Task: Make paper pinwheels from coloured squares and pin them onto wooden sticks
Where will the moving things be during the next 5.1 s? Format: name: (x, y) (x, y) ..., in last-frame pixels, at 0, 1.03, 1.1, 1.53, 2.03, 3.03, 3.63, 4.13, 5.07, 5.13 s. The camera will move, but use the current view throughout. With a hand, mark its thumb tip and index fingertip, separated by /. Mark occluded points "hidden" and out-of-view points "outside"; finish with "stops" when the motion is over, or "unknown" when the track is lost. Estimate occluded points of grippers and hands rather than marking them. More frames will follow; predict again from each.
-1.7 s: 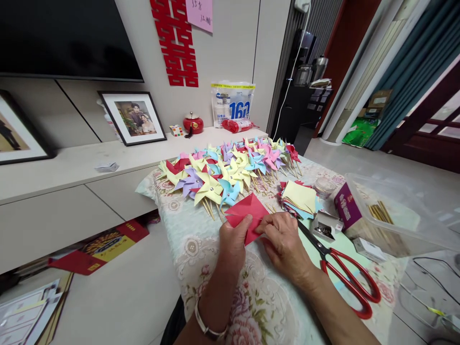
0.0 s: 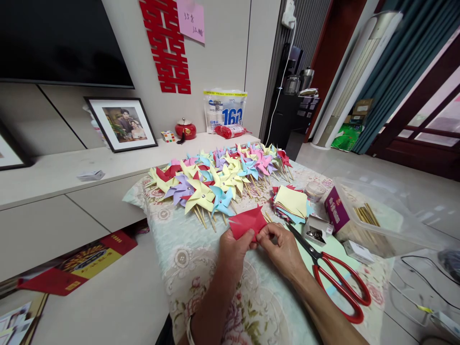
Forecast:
red paper square (pinwheel): (249, 226) (258, 241) (259, 241) (264, 254) (266, 261) (255, 239) (242, 229) (247, 229) stops
left hand: (257, 229)/(254, 229) (258, 240)/(255, 234) (258, 241)/(255, 235) (260, 254)/(262, 244) (265, 263)/(268, 245) (258, 239)/(259, 234) (246, 229)/(244, 230) (251, 232)/(247, 235) (253, 236)/(249, 238) (253, 236)/(249, 239)
right hand: (261, 236)/(260, 244) (266, 223)/(268, 209) (268, 222)/(269, 208) (266, 241)/(265, 212) (268, 262)/(256, 224) (262, 232)/(265, 208) (255, 247)/(251, 250) (256, 239)/(257, 248) stops

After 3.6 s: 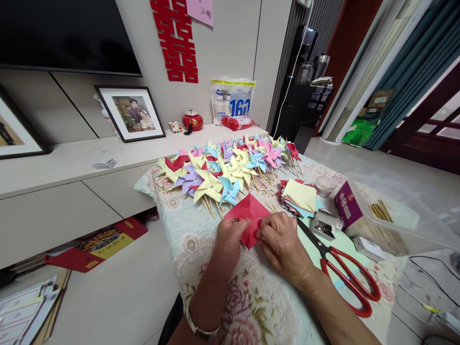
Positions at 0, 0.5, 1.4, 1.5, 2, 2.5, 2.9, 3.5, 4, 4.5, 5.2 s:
red paper square (pinwheel): (250, 219) (254, 220) (256, 222) (256, 222) (260, 225) (259, 248) (261, 252) (267, 247) (271, 229) (265, 228) (252, 219)
left hand: (254, 220)/(252, 221) (259, 223)/(255, 225) (261, 227)/(257, 229) (261, 227)/(257, 230) (259, 227)/(256, 228) (253, 251)/(256, 236) (259, 255)/(259, 240) (265, 237)/(261, 221) (276, 229)/(267, 229) (268, 228)/(264, 228) (254, 221)/(251, 225)
right hand: (263, 237)/(259, 241) (264, 230)/(264, 238) (267, 231)/(267, 238) (267, 231)/(267, 238) (272, 221)/(273, 220) (273, 226)/(264, 208) (264, 253)/(257, 211) (269, 245)/(263, 205) (273, 228)/(275, 196) (272, 224)/(275, 200) (263, 237)/(258, 241)

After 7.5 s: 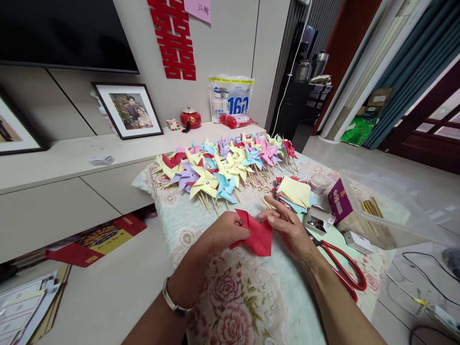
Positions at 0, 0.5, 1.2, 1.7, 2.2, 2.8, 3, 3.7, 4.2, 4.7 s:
red paper square (pinwheel): (254, 233) (255, 242) (261, 234) (264, 223) (262, 226) (241, 215) (242, 216) (251, 218) stops
left hand: (247, 236)/(245, 234) (251, 244)/(245, 236) (256, 228)/(255, 221) (269, 221)/(267, 225) (271, 227)/(272, 222) (243, 214)/(239, 216) (244, 214)/(240, 218) (254, 220)/(254, 220) stops
right hand: (267, 217)/(264, 197) (256, 243)/(253, 205) (262, 235)/(260, 199) (266, 223)/(273, 192) (263, 227)/(265, 196) (263, 230)/(253, 225) (260, 232)/(251, 232) (260, 226)/(260, 233) stops

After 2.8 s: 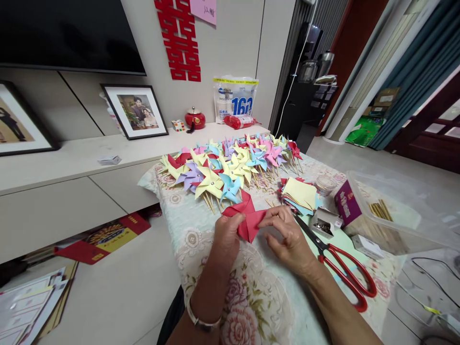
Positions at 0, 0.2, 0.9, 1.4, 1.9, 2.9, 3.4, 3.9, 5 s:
red paper square (pinwheel): (247, 217) (247, 217) (257, 219) (259, 220) (260, 221) (260, 222) (260, 221) (255, 219) (258, 222)
left hand: (249, 215)/(245, 217) (250, 215)/(246, 219) (260, 222)/(260, 222) (262, 223)/(262, 222) (264, 223)/(263, 221) (264, 225)/(263, 225) (263, 225)/(263, 225) (258, 219)/(256, 216) (260, 222)/(258, 218)
right hand: (269, 232)/(259, 227) (266, 233)/(257, 233) (266, 228)/(266, 235) (269, 228)/(267, 234) (269, 228)/(267, 234) (268, 229)/(267, 235) (268, 227)/(267, 233) (322, 213)/(320, 213) (325, 222)/(321, 229)

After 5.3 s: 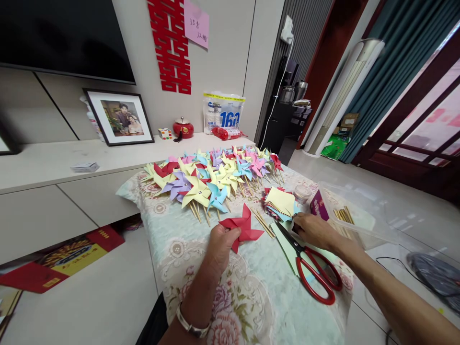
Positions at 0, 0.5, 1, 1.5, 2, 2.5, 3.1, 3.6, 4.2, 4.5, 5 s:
red paper square (pinwheel): (243, 228) (242, 228) (242, 227) (234, 222) (237, 220) (239, 218) (239, 220) (240, 220) (242, 219) stops
small metal pin: hidden hidden hidden (256, 217) (249, 221) (240, 224) (241, 224) (242, 223) (243, 219) (246, 219) hidden
left hand: (244, 229)/(243, 226) (244, 228)/(243, 227) (244, 228)/(243, 226) (237, 221)/(234, 222) (238, 223)/(236, 222) (240, 224)/(240, 224) (242, 223)/(242, 221) (242, 225)/(240, 224) stops
right hand: (302, 227)/(298, 232) (305, 222)/(304, 229) (300, 220)/(302, 227) (253, 211)/(258, 217) (250, 220)/(250, 225) (243, 223)/(241, 230) (242, 223)/(242, 229) (244, 222)/(244, 230) (242, 222)/(247, 205) (242, 222)/(249, 201) (241, 222)/(247, 204)

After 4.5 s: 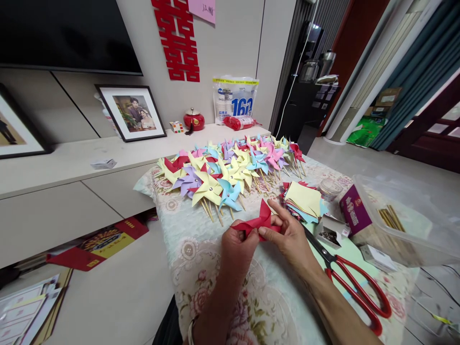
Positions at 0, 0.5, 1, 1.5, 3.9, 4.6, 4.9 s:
wooden stick: hidden hidden hidden hidden (367, 152) (256, 246) (250, 218)
left hand: (260, 230)/(255, 231) (260, 230)/(253, 229) (261, 230)/(256, 227) (268, 229)/(266, 227) (258, 224)/(255, 224) (257, 227)/(251, 228) (259, 226)/(253, 224)
right hand: (259, 227)/(266, 199) (257, 226)/(263, 203) (256, 226)/(259, 206) (259, 226)/(262, 210) (356, 163)/(362, 172) (256, 253)/(260, 254) (284, 207)/(272, 217)

